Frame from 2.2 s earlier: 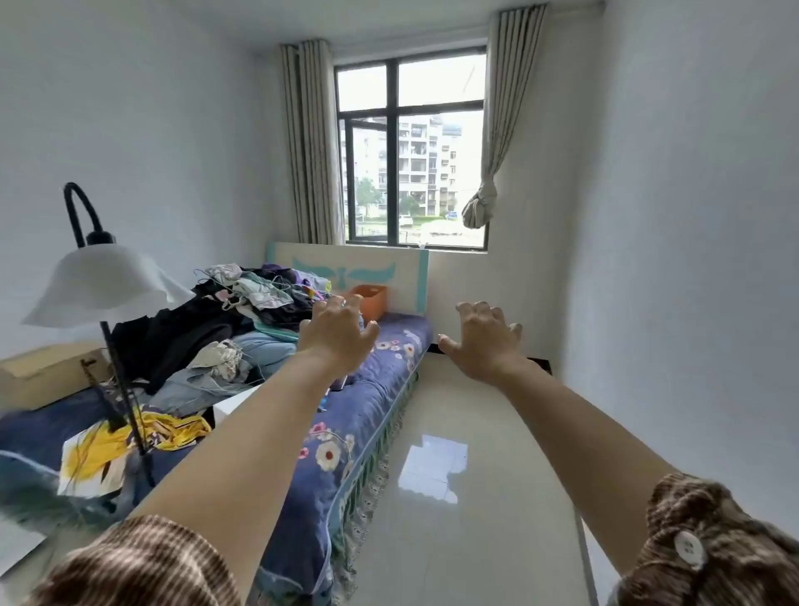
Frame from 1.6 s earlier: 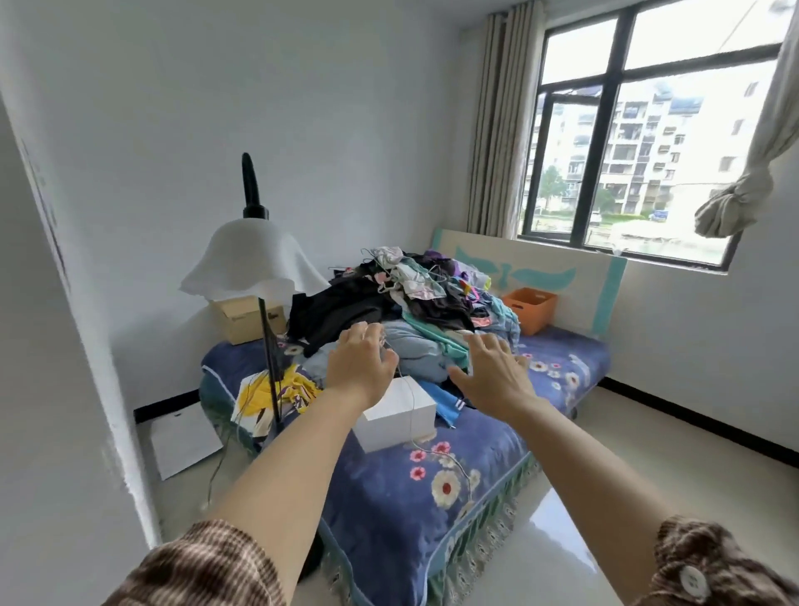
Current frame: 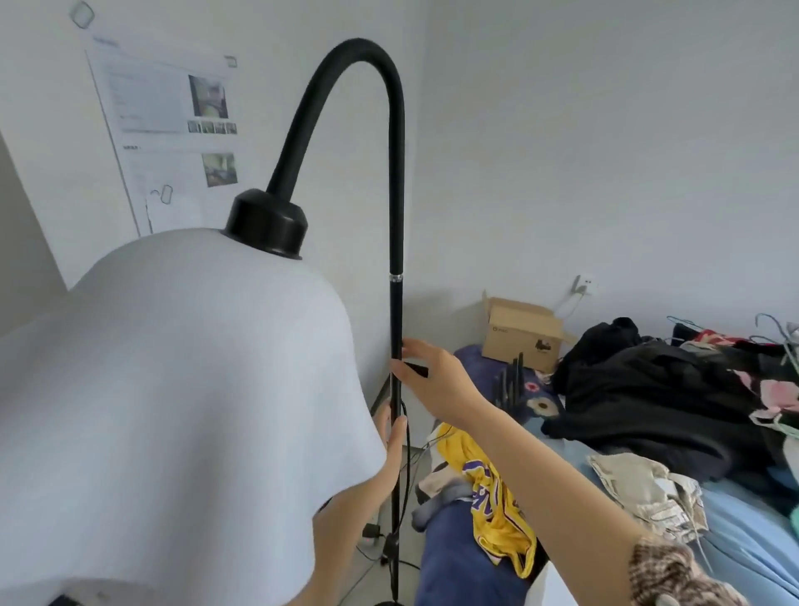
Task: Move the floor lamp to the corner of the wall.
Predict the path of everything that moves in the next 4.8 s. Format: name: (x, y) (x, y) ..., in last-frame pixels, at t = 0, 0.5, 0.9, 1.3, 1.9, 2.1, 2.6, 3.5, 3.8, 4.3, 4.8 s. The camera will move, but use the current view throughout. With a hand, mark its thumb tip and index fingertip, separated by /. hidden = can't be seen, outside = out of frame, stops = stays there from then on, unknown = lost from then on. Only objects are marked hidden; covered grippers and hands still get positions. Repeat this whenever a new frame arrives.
black floor lamp with white shade: (396, 350) (382, 359) (339, 395) outside hidden hidden hidden hidden hidden hidden hidden
black power cord with switch and plug: (404, 487) (406, 506) outside outside hidden hidden hidden hidden hidden hidden hidden
left hand: (401, 416)/(387, 403) (391, 438)/(396, 452) (341, 493)/(351, 507) outside unknown
right hand: (391, 358)/(390, 340) (381, 370)/(379, 375) (312, 405)/(316, 408) outside unknown

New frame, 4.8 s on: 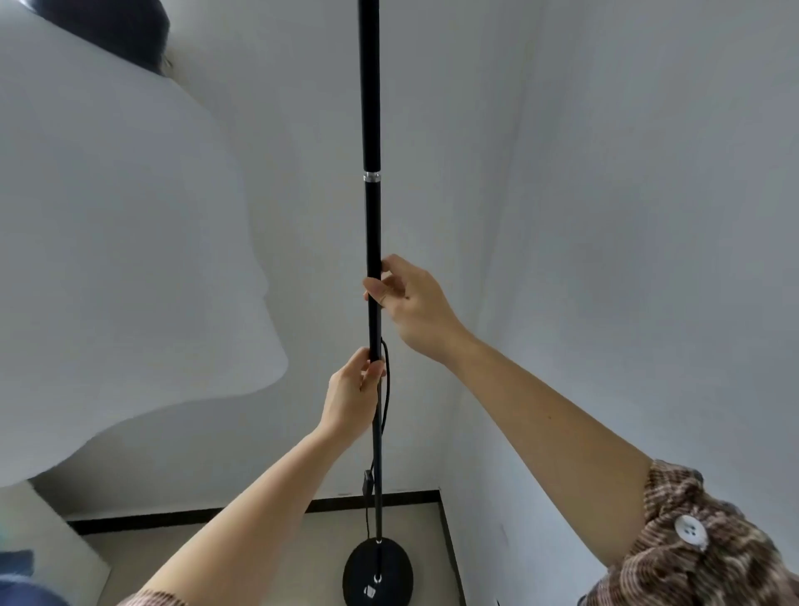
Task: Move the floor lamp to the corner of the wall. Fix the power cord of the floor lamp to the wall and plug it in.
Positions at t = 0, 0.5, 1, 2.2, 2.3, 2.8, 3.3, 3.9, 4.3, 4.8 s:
black floor lamp with white shade: (375, 319) (400, 305) (431, 304) (432, 303) (431, 305) (428, 299) (429, 295) (422, 296) (419, 440) (419, 440)
black power cord with switch and plug: (368, 484) (396, 401) (417, 387) (417, 377) (417, 377) (419, 377) (443, 320) (472, 336) (463, 365) (472, 382)
left hand: (376, 362)/(383, 369) (405, 322)/(411, 327) (428, 314)/(433, 318) (429, 308)/(435, 309) (429, 307)/(435, 308) (429, 295)/(433, 300) (429, 294)/(432, 301) (426, 298)/(429, 306) (451, 391)/(462, 365) (471, 358)/(476, 376)
right hand: (367, 279)/(371, 288) (402, 252)/(404, 259) (431, 248)/(429, 254) (433, 254)/(428, 250) (444, 269)/(438, 265) (435, 338)/(436, 348) (490, 294)/(487, 311) (481, 280)/(481, 303) (482, 276)/(481, 292) (504, 356)/(485, 370)

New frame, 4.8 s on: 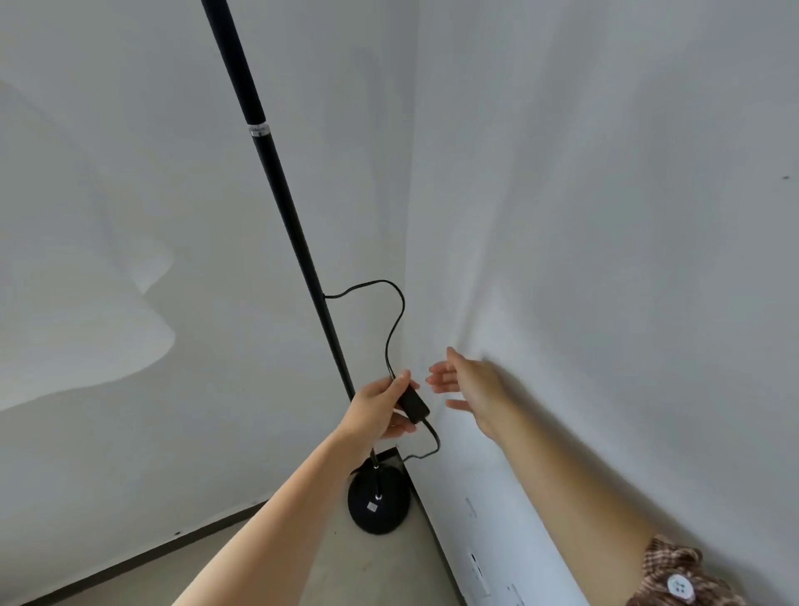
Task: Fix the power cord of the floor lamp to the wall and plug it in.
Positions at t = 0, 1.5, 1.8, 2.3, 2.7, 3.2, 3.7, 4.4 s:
black power cord with switch and plug: (416, 407) (415, 521) (431, 529) (441, 525) (450, 523) (453, 522) (462, 527) (480, 560)
left hand: (408, 372)/(419, 391) (438, 560)/(442, 569) (436, 524)/(442, 533) (455, 521)/(454, 525) (463, 508)/(462, 502) (462, 500)/(463, 503) (465, 505)/(466, 508) (488, 546)/(487, 551)
right hand: (448, 353)/(428, 375) (456, 592)/outside (466, 602)/outside (475, 578)/(469, 585) (482, 575)/(482, 578) (497, 566)/(490, 571) (490, 581)/(488, 581) outside

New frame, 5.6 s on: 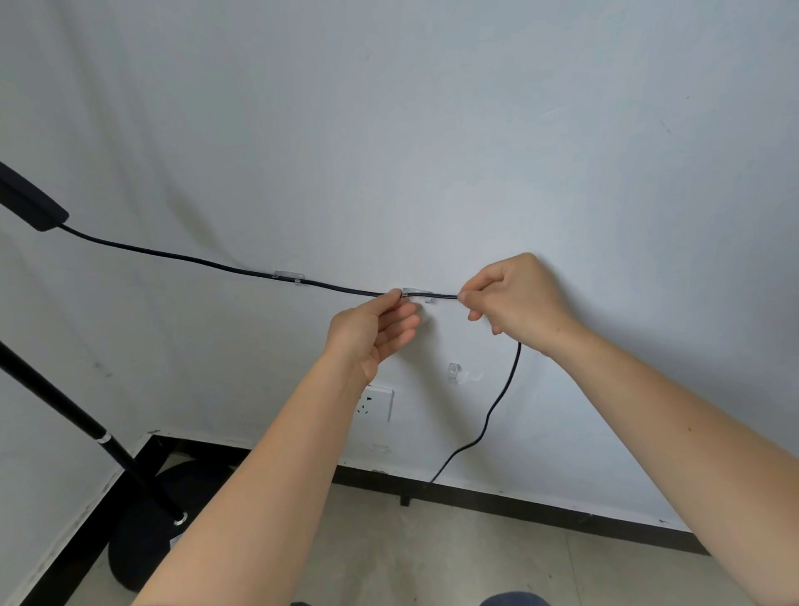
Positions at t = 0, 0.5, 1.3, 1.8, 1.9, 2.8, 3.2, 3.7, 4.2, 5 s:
black power cord with switch and plug: (381, 295) (398, 296) (416, 294) (421, 294) (422, 294) (423, 295) (426, 293) (425, 292) (433, 287) (449, 272)
left hand: (400, 294)/(406, 303) (401, 294)/(405, 303) (399, 292)/(405, 300) (447, 380)/(449, 379) (450, 378)/(451, 381) (455, 368)/(454, 375) (454, 367)/(456, 374) (420, 373)/(433, 377) (405, 492)/(398, 512) (390, 476)/(377, 468)
right hand: (468, 294)/(462, 302) (471, 330)/(480, 358) (465, 409)/(458, 416) (454, 411)/(448, 421) (454, 411)/(448, 420) (475, 422)/(470, 427) (483, 412)/(480, 416) (447, 424)/(446, 431) (433, 421)/(426, 430) (414, 465)/(419, 471)

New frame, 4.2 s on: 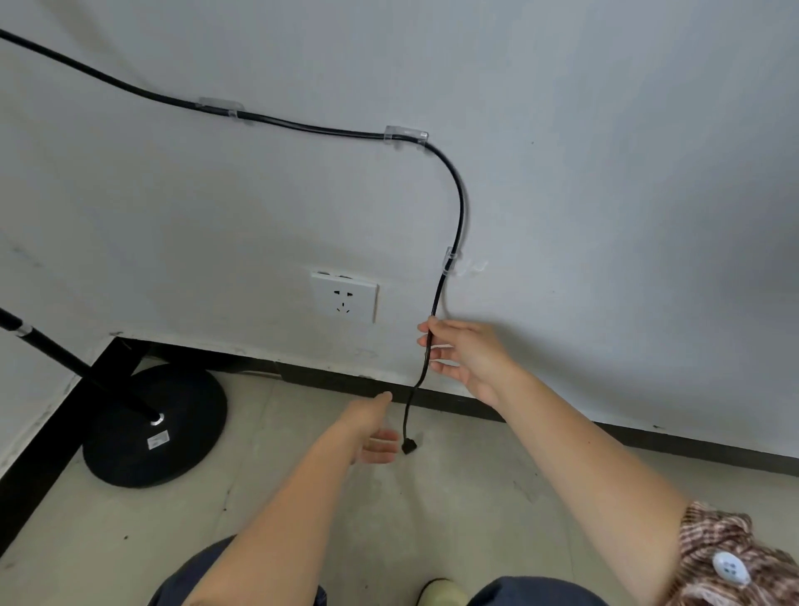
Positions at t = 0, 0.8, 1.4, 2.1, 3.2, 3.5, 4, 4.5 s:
black power cord with switch and plug: (431, 147) (453, 133) (471, 249) (475, 262) stops
left hand: (391, 396)/(384, 416) (375, 380)/(361, 371) (346, 358)/(342, 358) (350, 358)/(345, 353) (354, 354)/(361, 360) (352, 355)/(360, 361) (355, 346)/(361, 352) (356, 346)/(364, 355)
right hand: (425, 319)/(417, 330) (401, 369)/(407, 375) (412, 353)/(413, 353) (380, 352)/(385, 353) (384, 349)/(387, 354) (385, 348)/(385, 353) (393, 349)/(391, 355) (396, 348)/(393, 356)

